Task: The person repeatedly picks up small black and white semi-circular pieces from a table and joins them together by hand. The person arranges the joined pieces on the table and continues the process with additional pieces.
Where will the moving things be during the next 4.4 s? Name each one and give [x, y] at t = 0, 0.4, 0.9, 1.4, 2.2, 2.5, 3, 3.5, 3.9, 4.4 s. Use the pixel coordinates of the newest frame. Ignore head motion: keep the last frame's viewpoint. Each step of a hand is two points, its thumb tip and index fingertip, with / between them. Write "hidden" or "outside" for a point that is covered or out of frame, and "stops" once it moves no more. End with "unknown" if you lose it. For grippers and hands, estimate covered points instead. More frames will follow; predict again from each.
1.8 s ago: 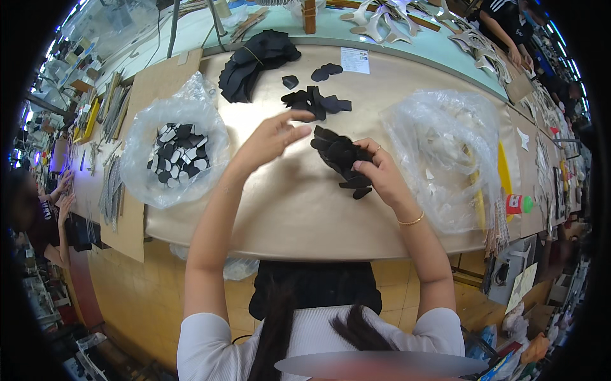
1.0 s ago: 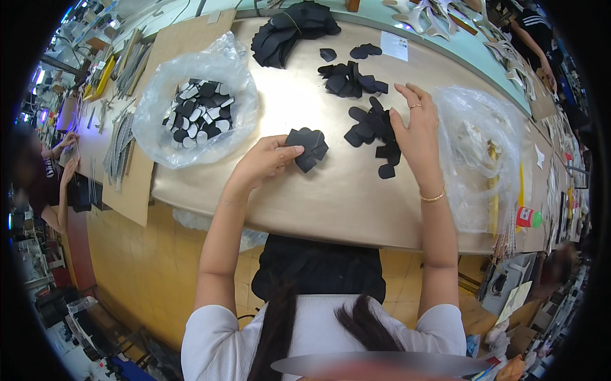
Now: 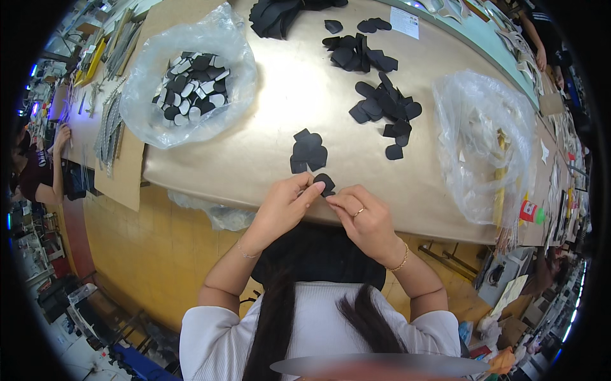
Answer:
left hand: [326, 185]/[311, 199] [313, 190]/[301, 186] [303, 161]/[297, 142] [303, 162]/[297, 146] [310, 140]/[298, 126] [301, 128]/[297, 136] [298, 121]/[302, 137] [279, 115]/[284, 130] [275, 125]/[276, 139] [280, 131]/[268, 140]
right hand: [336, 202]/[334, 197] [359, 188]/[361, 175] [323, 163]/[321, 146] [319, 146]/[324, 132] [319, 137]/[326, 133] [331, 120]/[339, 121] [315, 145]/[310, 121] [325, 142]/[333, 136] [306, 160]/[302, 140] [319, 126]/[321, 121]

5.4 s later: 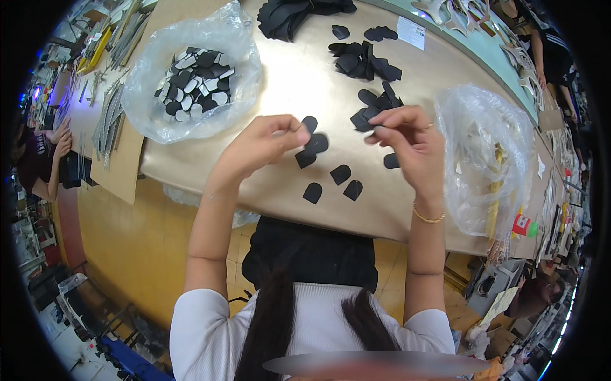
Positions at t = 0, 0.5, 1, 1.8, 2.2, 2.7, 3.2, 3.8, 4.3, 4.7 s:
black semi-circular piece: hidden hidden [392, 174] [382, 202] stops
black semi-circular piece: hidden hidden hidden [404, 172] [385, 170] [375, 171] stops
black semi-circular piece: hidden hidden hidden hidden hidden [386, 138] [404, 141] [407, 155] [401, 159] [401, 159]
black semi-circular piece: hidden hidden hidden hidden hidden hidden hidden hidden [304, 150] [283, 199]
black semi-circular piece: hidden hidden hidden hidden hidden hidden hidden hidden [392, 171] [371, 160]
left hand: [308, 139]/[300, 146] [272, 169]/[257, 172] [386, 141]/[383, 125] [351, 153]/[345, 145] [314, 162]/[310, 156] [379, 131]/[373, 126] [330, 92]/[321, 85] [373, 128]/[363, 128] [300, 158]/[289, 156] [283, 190]/[284, 181]
right hand: [371, 131]/[376, 130] [343, 143]/[338, 133] [390, 179]/[390, 169] [400, 181]/[408, 168] [385, 178]/[384, 162] [398, 137]/[401, 129] [408, 143]/[411, 142] [408, 166]/[413, 158] [388, 175]/[394, 169] [376, 168]/[375, 159]

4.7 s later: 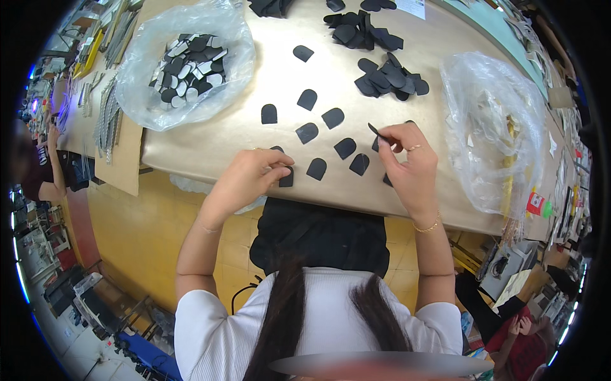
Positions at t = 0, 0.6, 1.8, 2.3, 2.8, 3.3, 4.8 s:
black semi-circular piece: [303, 53] [303, 52] hidden [283, 87] stops
black semi-circular piece: [376, 131] [365, 122] stops
left hand: [286, 169]/[287, 159] [311, 58]/[296, 46] [293, 87]/[286, 84] [380, 88]/[376, 75] [371, 69]/[367, 66] [368, 56]/[365, 53] [292, 80]/[293, 79]
right hand: [382, 141]/[381, 131] [386, 75]/[386, 66] [380, 92]/[382, 82] [402, 86]/[405, 80] [398, 116]/[398, 113] [387, 86]/[387, 73] [322, 72]/[323, 64]

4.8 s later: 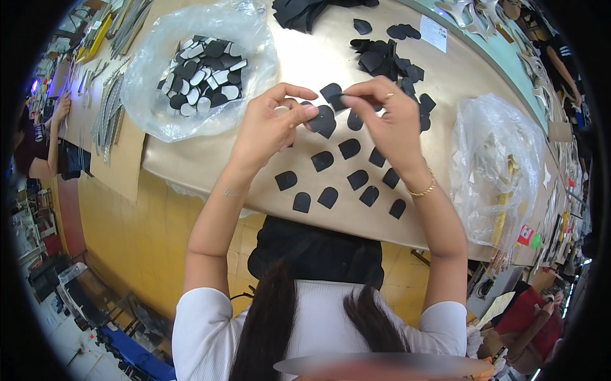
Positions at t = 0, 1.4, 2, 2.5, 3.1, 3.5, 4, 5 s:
black semi-circular piece: [321, 118] [311, 180] stops
black semi-circular piece: hidden hidden [377, 206] [345, 225] [369, 224] stops
black semi-circular piece: hidden hidden hidden hidden hidden hidden [434, 153] [412, 191]
left hand: [315, 106]/[314, 103] [384, 115]/[373, 109] [344, 175]/[323, 183] [340, 238]/[333, 233] [354, 127]/[348, 116] [377, 103]/[375, 82] [377, 89]/[368, 79] [369, 85]/[367, 81]
right hand: [346, 101]/[347, 93] [394, 120]/[396, 114] [385, 201]/[382, 202] [353, 229]/[352, 217] [412, 176]/[417, 168] [417, 124]/[422, 108] [438, 150]/[436, 139] [391, 110]/[394, 95]

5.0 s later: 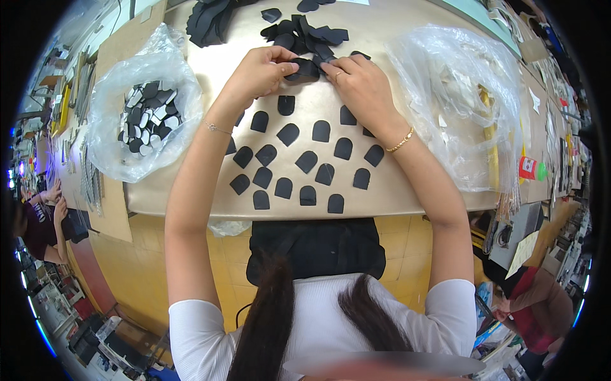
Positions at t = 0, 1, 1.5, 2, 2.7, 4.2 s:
black semi-circular piece: hidden [306, 63] [284, 81] [280, 78] stops
black semi-circular piece: [302, 70] [205, 99] [249, 114] [263, 130] [209, 143] [213, 132]
black semi-circular piece: hidden hidden hidden [279, 126] [316, 87] [318, 102]
left hand: [295, 67]/[295, 63] [197, 103]/[202, 96] [239, 116]/[245, 105] [266, 130]/[262, 119] [206, 134]/[201, 140] [325, 64]/[321, 58]
right hand: [329, 82]/[325, 67] [312, 62]/[302, 57] [285, 69]/[276, 63] [282, 127]/[294, 120] [329, 92]/[323, 85] [372, 51]/[371, 51]

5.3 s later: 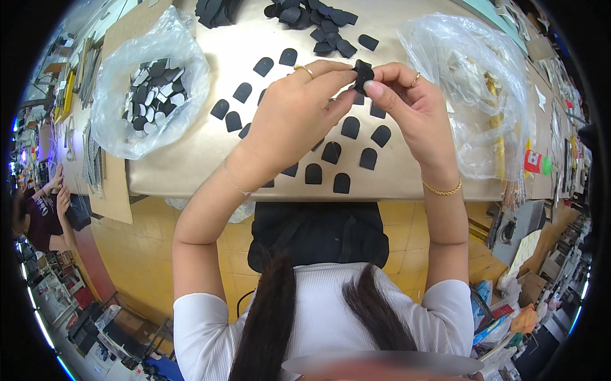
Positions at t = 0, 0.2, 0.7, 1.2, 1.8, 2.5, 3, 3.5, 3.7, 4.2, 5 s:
black semi-circular piece: [362, 74] [321, 74] [217, 142] [221, 151] hidden hidden hidden [221, 150] stops
black semi-circular piece: [365, 80] [394, 61] [386, 86] stops
black semi-circular piece: [368, 42] [368, 42] [368, 42] [368, 42] [367, 42] [358, 74] [314, 97] [313, 94] stops
white semi-circular piece: hidden [339, 92] [339, 92] [339, 92] [318, 82] [287, 69] [249, 116] [290, 126] [304, 138] [345, 183] [343, 183]
left hand: [350, 89]/[351, 76] [310, 82]/[309, 76] [210, 143]/[210, 157] [224, 137]/[214, 146] [341, 96]/[333, 86] [295, 60]/[283, 64] [250, 112]/[252, 117] [281, 123]/[286, 123] [294, 132]/[296, 135] [329, 220]/[333, 203] [338, 214]/[341, 190]
right hand: [365, 85]/[362, 82] [396, 72]/[391, 72] [396, 85]/[399, 72] [365, 72]/[372, 61] [381, 56]/[376, 48] [358, 72]/[356, 61] [314, 94]/[316, 84] [305, 117]/[289, 102] [313, 128]/[304, 115] [350, 175]/[351, 171] [349, 180]/[351, 174]

